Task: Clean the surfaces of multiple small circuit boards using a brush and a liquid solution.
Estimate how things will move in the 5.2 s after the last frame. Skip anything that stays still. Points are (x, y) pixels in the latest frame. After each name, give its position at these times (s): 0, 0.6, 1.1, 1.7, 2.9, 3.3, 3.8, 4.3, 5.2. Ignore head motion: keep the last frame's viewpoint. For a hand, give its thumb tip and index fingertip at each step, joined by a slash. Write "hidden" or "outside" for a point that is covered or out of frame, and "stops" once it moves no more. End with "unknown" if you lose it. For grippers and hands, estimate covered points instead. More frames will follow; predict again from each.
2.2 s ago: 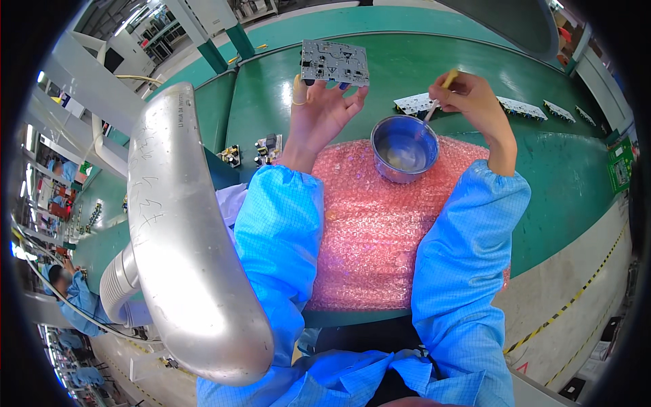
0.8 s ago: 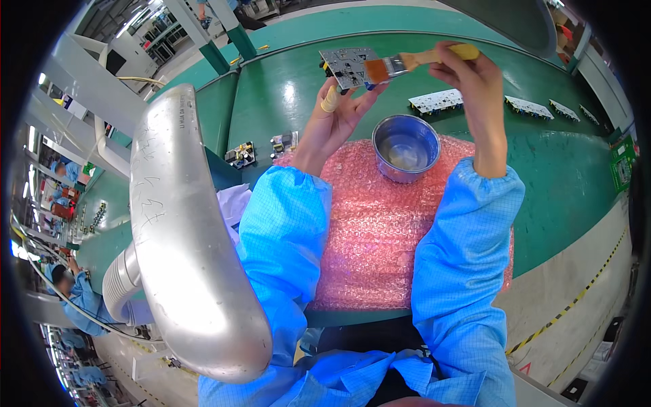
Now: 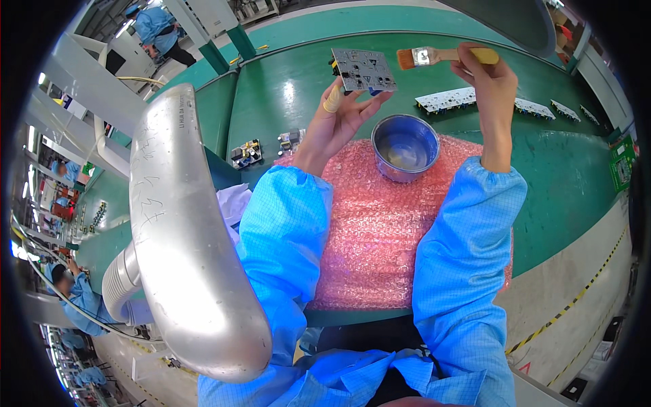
yellow-handled flat brush: (444, 55) (412, 57) (405, 65) (403, 70) (414, 72) (414, 74) (417, 87) (418, 115) (433, 104)
small circuit board: (291, 140) (291, 140) (291, 140) (291, 140) (326, 133) (337, 128) (344, 121) (363, 77) (363, 72)
left hand: (335, 84)/(364, 69) (345, 78)/(366, 71) (339, 77)/(361, 70) (327, 76)/(355, 74) (320, 138)/(317, 124) (335, 125)/(322, 122) (339, 121)/(332, 120) (333, 76)/(345, 82) (329, 73)/(351, 78)
right hand: (461, 49)/(457, 45) (426, 66)/(420, 54) (416, 68)/(410, 56) (416, 72)/(413, 59) (421, 67)/(420, 57) (419, 69)/(418, 60) (423, 79)/(422, 72) (420, 109)/(419, 105) (435, 88)/(434, 87)

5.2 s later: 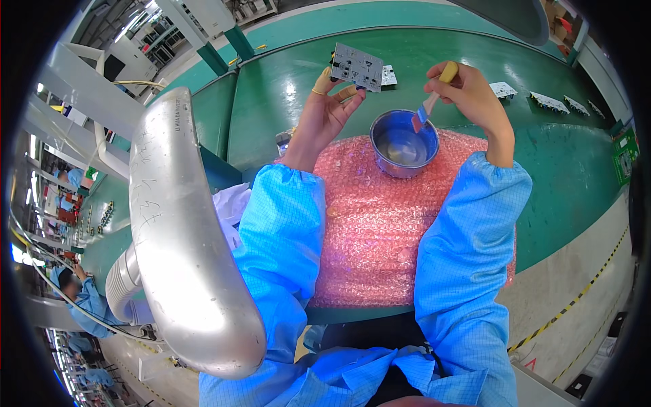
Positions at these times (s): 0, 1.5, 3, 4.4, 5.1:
yellow-handled flat brush: (432, 98) (438, 42) (410, 49) (407, 62) (418, 64)
small circuit board: (357, 67) (363, 55) (373, 61) (363, 58) (335, 97)
small circuit board: (284, 140) (284, 140) (284, 140) (284, 140) (354, 124)
left hand: (326, 70)/(349, 75) (331, 68)/(359, 67) (340, 68)/(363, 71) (336, 68)/(358, 70) (338, 120)/(335, 114)
right hand: (434, 82)/(433, 81) (456, 37)/(453, 29) (419, 56)/(416, 44) (417, 63)/(412, 52) (427, 60)/(424, 51)

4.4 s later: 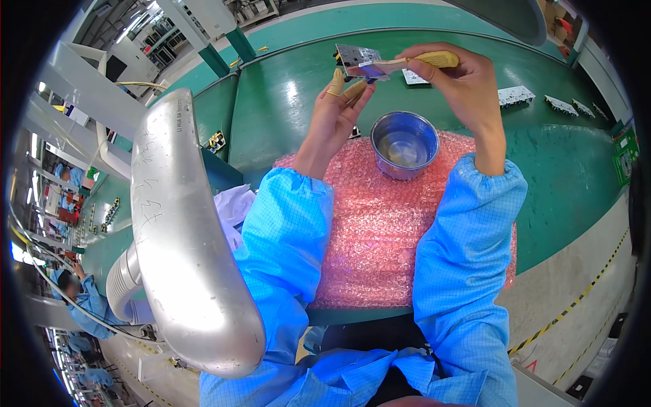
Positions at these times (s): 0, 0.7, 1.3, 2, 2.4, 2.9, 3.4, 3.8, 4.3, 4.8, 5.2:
yellow-handled flat brush: (403, 64) (415, 66) (419, 75) (423, 83) (414, 114) (415, 111) (423, 96) (419, 101) (434, 75) (383, 44) (402, 48)
small circuit board: (360, 61) (375, 95) stops
small circuit board: (354, 132) (350, 126) (322, 134) (333, 130) (347, 103) (355, 76) (355, 75) (352, 74) (345, 66) (343, 57) (360, 55)
left hand: (334, 71)/(356, 73) (337, 123)/(334, 117) (315, 131)/(307, 124) (333, 142)/(319, 128) (345, 111)/(337, 106) (342, 91)/(345, 79) (347, 95)/(346, 79) (336, 89)/(342, 78) (313, 75)/(339, 76) (314, 77)/(348, 70) (330, 74)/(361, 66)

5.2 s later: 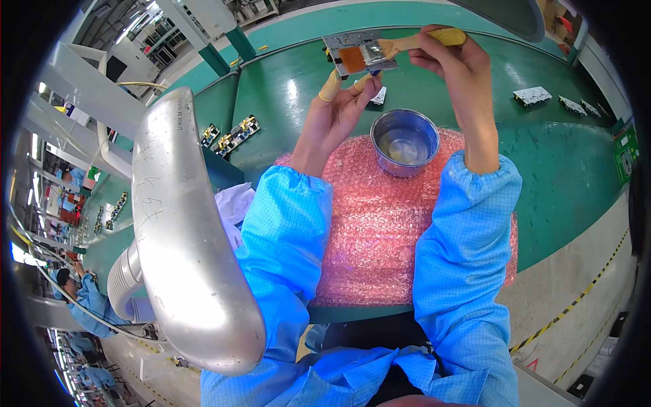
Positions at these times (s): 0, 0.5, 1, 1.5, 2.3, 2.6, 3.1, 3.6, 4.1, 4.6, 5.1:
yellow-handled flat brush: (401, 45) (435, 38) (391, 39) (409, 38) (398, 55) (394, 46) (380, 61) (388, 49) (437, 52) (436, 58) (429, 61)
small circuit board: (359, 52) (336, 46) (329, 64) (308, 65) (353, 55) (350, 59) (315, 61) (307, 67) (359, 82) (360, 102) (360, 102)
long circuit board panel: (238, 135) (238, 135) (238, 135) (238, 135) (238, 135) (238, 135) (238, 135) (238, 135) (238, 135) (257, 133) (282, 135)
left hand: (329, 71)/(361, 63) (312, 69)/(349, 58) (334, 77)/(356, 66) (326, 78)/(349, 66) (329, 65)/(350, 66) (338, 69)/(355, 72) (325, 70)/(342, 73) (324, 72)/(343, 70) (341, 87)/(354, 90) (296, 115)/(277, 111) (309, 114)/(293, 120)
right hand: (425, 37)/(421, 29) (452, 32)/(451, 24) (421, 33)/(414, 25) (439, 33)/(434, 26) (411, 59)/(406, 48) (404, 53)/(400, 40) (388, 64)/(383, 53) (409, 40)/(405, 35) (452, 45)/(449, 42) (446, 47)/(442, 42) (439, 51)/(435, 45)

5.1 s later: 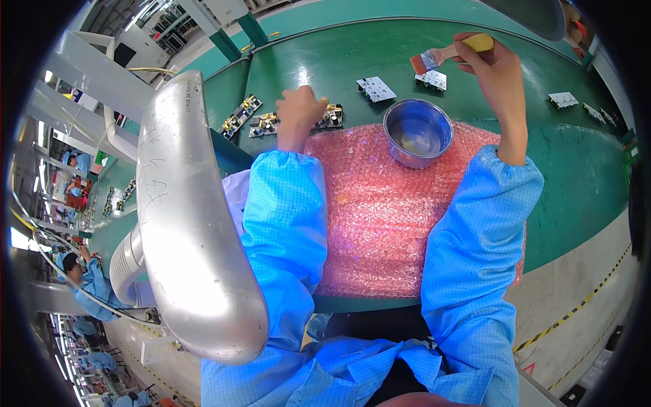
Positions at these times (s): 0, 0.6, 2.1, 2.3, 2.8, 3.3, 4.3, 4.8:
yellow-handled flat brush: (450, 52) (428, 70) (445, 76) (444, 81) (456, 88) (426, 26) (385, 36) (445, 46)
long circuit board panel: (296, 120) (302, 119) (329, 70) (342, 67) (344, 68) (352, 51) (380, 48) (362, 42)
left hand: (323, 101)/(306, 106) (333, 112)/(301, 102) (301, 54)/(317, 58) (314, 52)/(328, 56) (315, 53)/(328, 56) (298, 48)/(329, 44) (328, 55)/(357, 35) (305, 53)/(335, 31)
right hand: (460, 43)/(456, 36) (432, 62)/(432, 57) (451, 64)/(449, 62) (446, 67)/(444, 64) (466, 74)/(461, 71) (456, 22)/(448, 19) (417, 23)/(405, 19) (460, 36)/(457, 33)

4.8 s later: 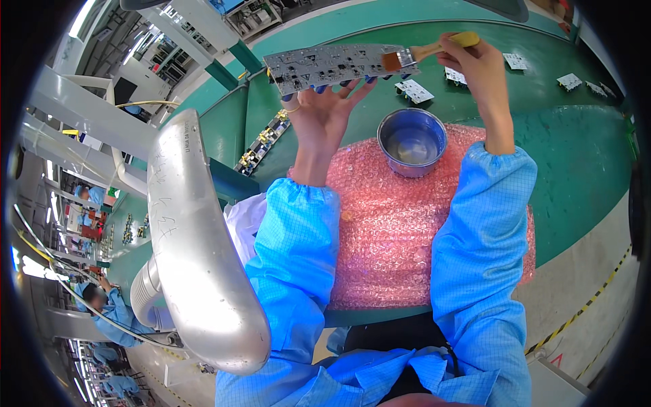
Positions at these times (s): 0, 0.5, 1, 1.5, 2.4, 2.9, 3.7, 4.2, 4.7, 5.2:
yellow-handled flat brush: (429, 50) (451, 54) (462, 44) (377, 35) (443, 43) (432, 56) (424, 55) (411, 39) (392, 52) (413, 62)
long circuit board panel: (341, 65) (334, 63) (340, 62) (372, 73) (344, 59) (335, 58) (343, 59) (369, 63) (367, 65) (364, 65)
left hand: (292, 81)/(320, 53) (275, 80)/(310, 51) (276, 81)/(311, 53) (324, 75)/(358, 54) (273, 77)/(316, 48) (276, 71)/(314, 52) (290, 70)/(326, 55) (314, 71)/(346, 57) (322, 71)/(348, 60) (324, 70)/(351, 58)
right hand: (442, 38)/(439, 35) (463, 40)/(460, 38) (476, 37)/(471, 33) (413, 24)/(401, 19) (461, 47)/(458, 36) (441, 56)/(434, 44) (428, 57)/(419, 44) (423, 52)/(417, 36) (409, 58)/(402, 42) (422, 67)/(412, 47)

